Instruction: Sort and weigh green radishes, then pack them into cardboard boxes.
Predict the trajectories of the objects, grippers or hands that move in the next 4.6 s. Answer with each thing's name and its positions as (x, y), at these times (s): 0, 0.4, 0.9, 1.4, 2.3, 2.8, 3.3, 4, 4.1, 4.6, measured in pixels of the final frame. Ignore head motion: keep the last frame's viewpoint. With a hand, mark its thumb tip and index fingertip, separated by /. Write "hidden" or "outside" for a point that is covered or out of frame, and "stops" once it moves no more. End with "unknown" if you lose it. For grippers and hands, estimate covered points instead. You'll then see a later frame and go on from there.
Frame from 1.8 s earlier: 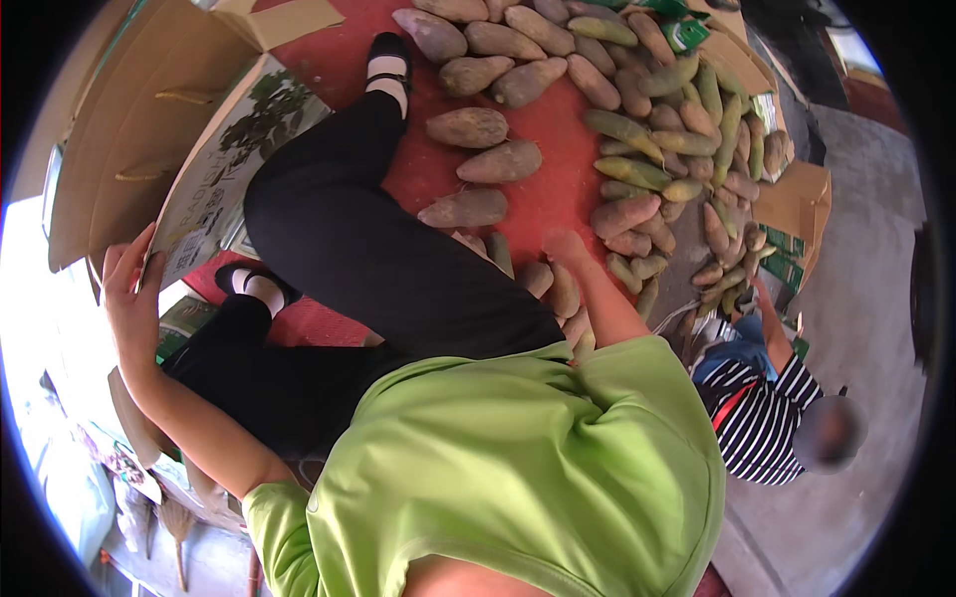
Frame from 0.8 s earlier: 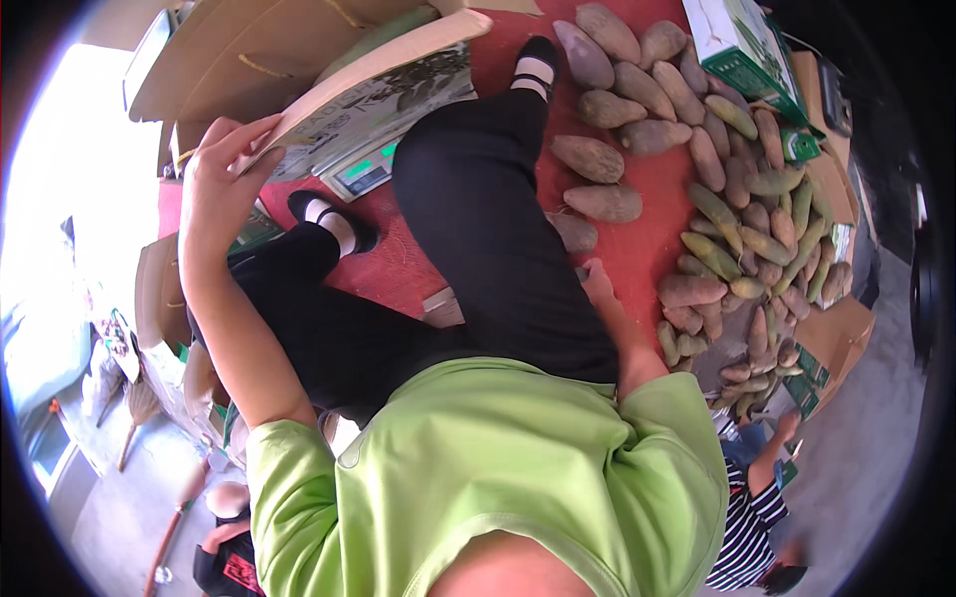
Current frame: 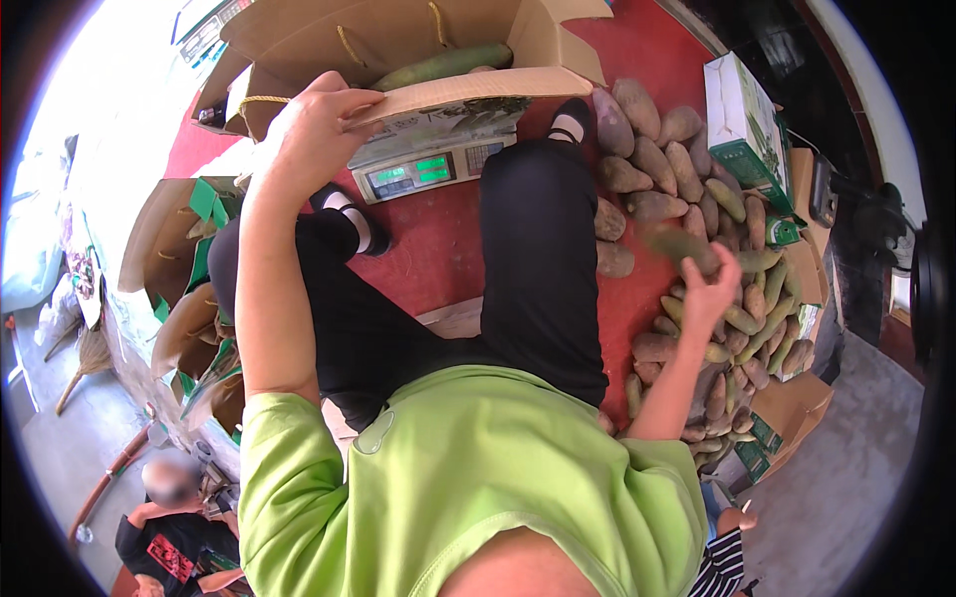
green and white cardboard radish box: (418, 67) (418, 65) (407, 79) (406, 82) (407, 78) (403, 69) (404, 65) (395, 70) stops
long green radish: (680, 246) (711, 41) (428, 68) stops
plump brown radish: hidden hidden hidden hidden hidden (599, 318) (702, 176) (381, 61) stops
right hand: (690, 262)/(716, 246) (764, 101)/(792, 84) (599, 286)/(601, 278) (567, 343)/(566, 339) (563, 348)/(580, 342) (607, 318)/(630, 314) (723, 208)/(752, 195) (606, 35)/(608, 18) (619, 50)/(618, 38) (627, 78)/(625, 70)

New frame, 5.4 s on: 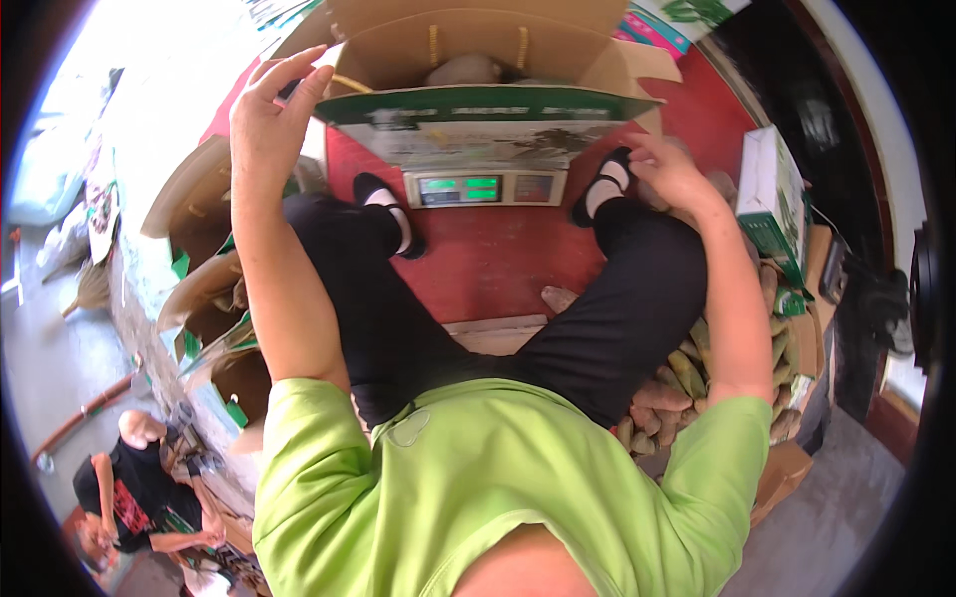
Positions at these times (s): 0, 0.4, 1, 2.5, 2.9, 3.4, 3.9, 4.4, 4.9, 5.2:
green and white cardboard radish box: (194, 209) (194, 209) (194, 209) (194, 209) (223, 208) (243, 241) (241, 247) (252, 244) (253, 265) (220, 255)
green and white cardboard radish box: (239, 388) (239, 388) (281, 395) (303, 412) stops
left hand: (323, 73)/(316, 54) (363, 258)/(363, 246) (372, 339)/(367, 334) (357, 279)/(349, 263) (309, 172)/(296, 157) (324, 273)/(319, 258) (208, 221)/(200, 216) (199, 297)/(172, 301) (197, 330)/(167, 318) (228, 209)/(202, 179)
right hand: (635, 165)/(628, 140) (646, 170)/(646, 127) (648, 170)/(652, 127) (641, 172)/(643, 129) (636, 175)/(640, 132) (642, 162)/(648, 132) (651, 149)/(652, 142) (644, 147)/(641, 139) (648, 110)/(640, 101) (704, 71)/(695, 62)

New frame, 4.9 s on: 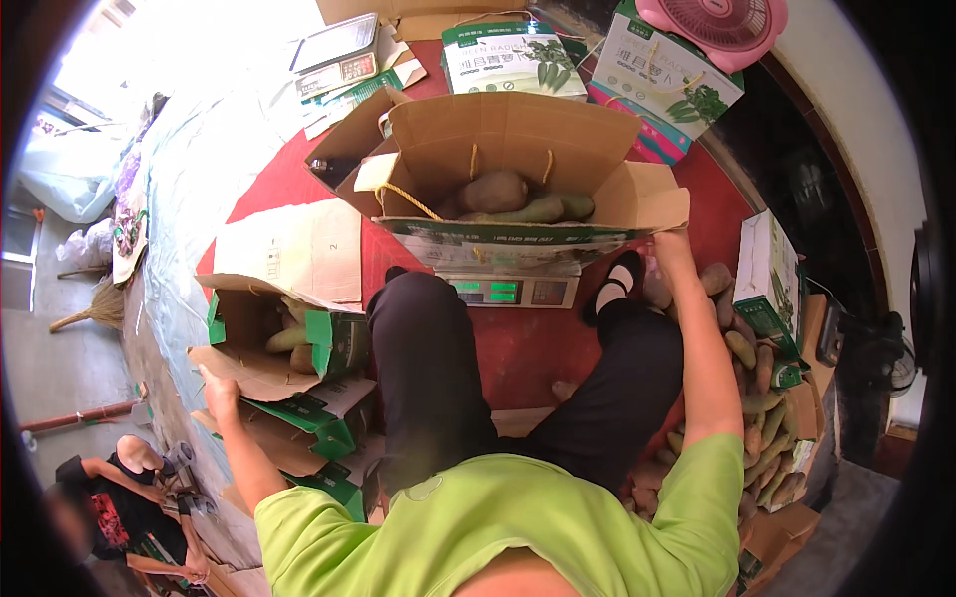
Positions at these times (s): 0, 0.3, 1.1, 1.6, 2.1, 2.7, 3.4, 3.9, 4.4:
green and white cardboard radish box: (515, 191) (515, 191) (449, 199) (291, 231) (276, 234) stops
green and white cardboard radish box: (768, 284) (768, 284) (768, 284) (768, 284) (768, 284) (768, 284) (777, 285) (780, 268) (774, 263)
left hand: (222, 385)/(194, 366) (280, 287)/(257, 253) (348, 249)/(344, 245) (201, 265)/(200, 267) (212, 277)/(217, 274) (503, 306)/(523, 279) (507, 334)/(519, 314) (513, 338)/(522, 321) (515, 335)/(525, 314)
right hand: (649, 222)/(643, 213) (697, 183)/(690, 174) (543, 103)/(543, 96) (335, 165)/(337, 157) (407, 213)/(407, 212) (634, 223)/(636, 216) (733, 314)/(749, 318) (732, 246)/(751, 257) (749, 312)/(754, 314)

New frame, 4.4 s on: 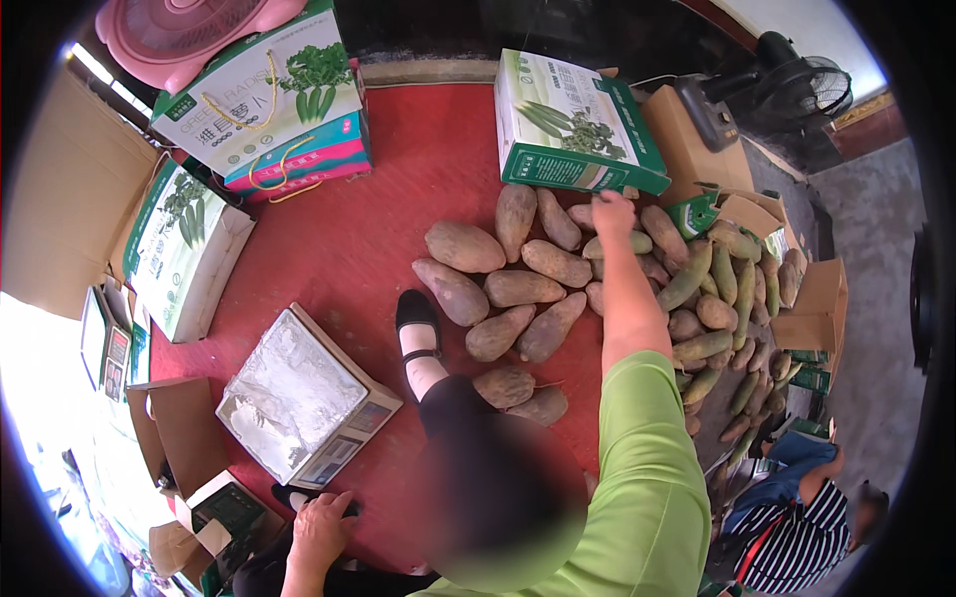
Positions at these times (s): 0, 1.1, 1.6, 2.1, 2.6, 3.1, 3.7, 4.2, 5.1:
green and white cardboard radish box: (575, 124) (552, 222) (297, 377) (287, 397) (253, 474) (230, 468) (232, 467) (260, 468) (253, 433)
plump brown radish: hidden hidden hidden hidden hidden hidden hidden (578, 565) (581, 482)
left hand: (357, 521)/(350, 495) (354, 499)/(340, 460) (323, 447)/(257, 413) (301, 460)/(300, 450) (148, 538)/(140, 514) (134, 562)/(125, 512) (193, 518)/(149, 506) (234, 532)/(228, 512) (223, 511)/(219, 489)
right hand: (594, 201)/(602, 194) (442, 341)/(450, 258) (364, 479)/(323, 425) (436, 417)/(405, 397) (415, 308)/(409, 283) (274, 332)/(266, 294) (312, 387)/(303, 371) (353, 411)/(337, 389) (578, 498)/(594, 470)

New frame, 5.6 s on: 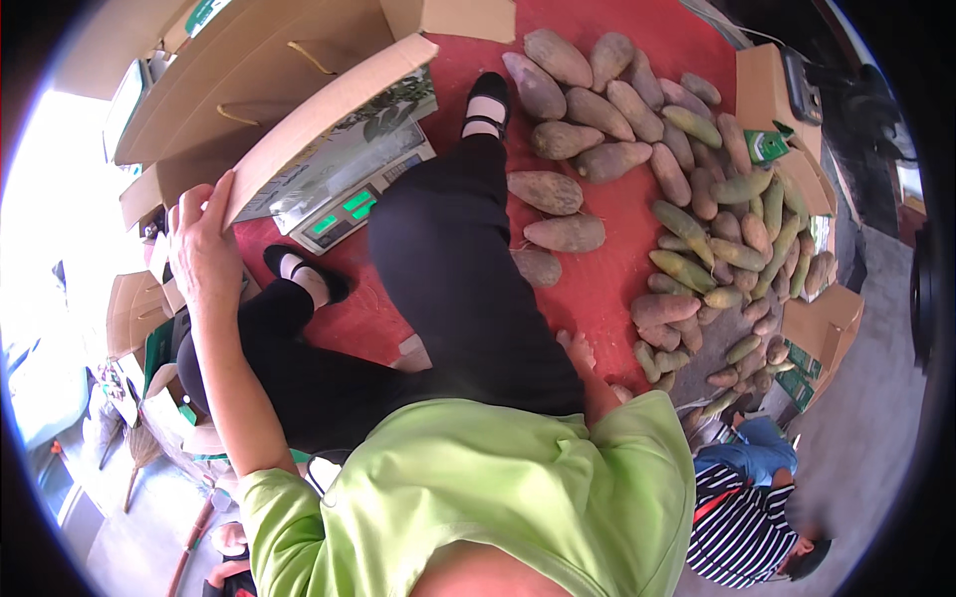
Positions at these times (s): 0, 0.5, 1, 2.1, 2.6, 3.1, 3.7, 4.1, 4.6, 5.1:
green and white cardboard radish box: (291, 112) (275, 105) (259, 118) (283, 115) (292, 112) (275, 112) (267, 110) (262, 115) (263, 118) (275, 121)
plump brown radish: (580, 307) (579, 239) (63, 132) hidden hidden hidden hidden hidden hidden hidden
thick green radish: hidden hidden hidden hidden hidden hidden hidden hidden outside (342, 80)
left hand: (216, 220)/(227, 173) (215, 219)/(227, 177) (218, 225)/(227, 185) (203, 232)/(219, 190) (204, 224)/(219, 188) (204, 236)/(218, 192) (207, 233)/(218, 191) (213, 225)/(222, 186) (213, 225)/(222, 186) (206, 231)/(218, 195)
right hand: (565, 332)/(578, 339) (588, 249)/(613, 219) outside (574, 163)/(574, 147) (524, 304)/(525, 298) (520, 304)/(523, 289) (534, 295)/(538, 280) (538, 274)/(540, 260) (514, 50)/outside (336, 65)/(320, 53)

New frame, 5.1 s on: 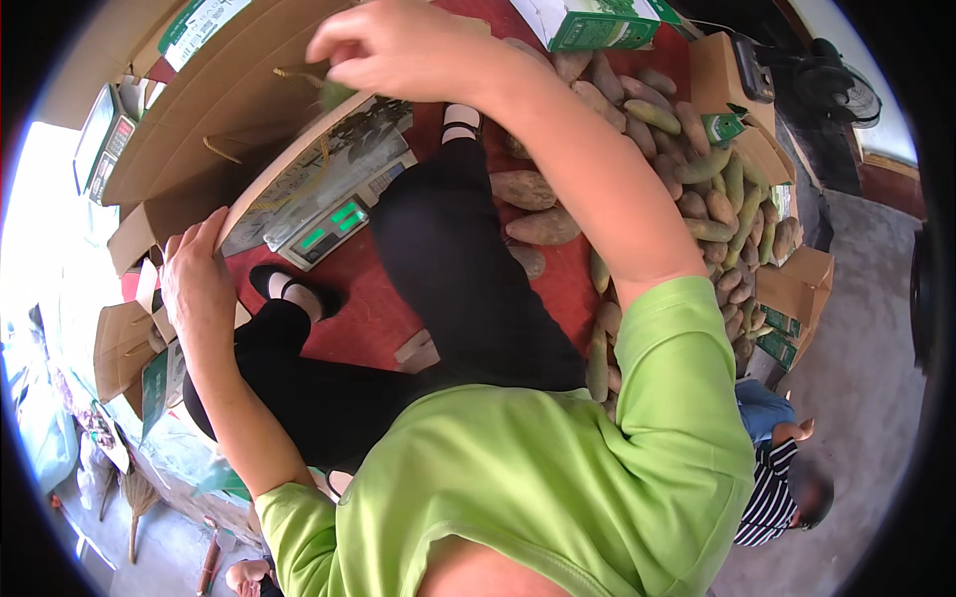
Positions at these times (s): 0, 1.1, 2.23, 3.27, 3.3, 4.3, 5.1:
green radish with thin root: (597, 363) (572, 283) (560, 50) (236, 151) stops
slender yellow-green radish: hidden hidden hidden hidden hidden (609, 227) (597, 196)
left hand: (209, 245)/(219, 208) (198, 248)/(211, 203) (212, 233)/(221, 197) stops
right hand: (350, 73)/(330, 62) (574, 268)/(597, 257) (569, 102)/(577, 64) (557, 149)/(554, 133) (553, 168)/(550, 154) (576, 265)/(577, 261) (633, 202)/(626, 219)

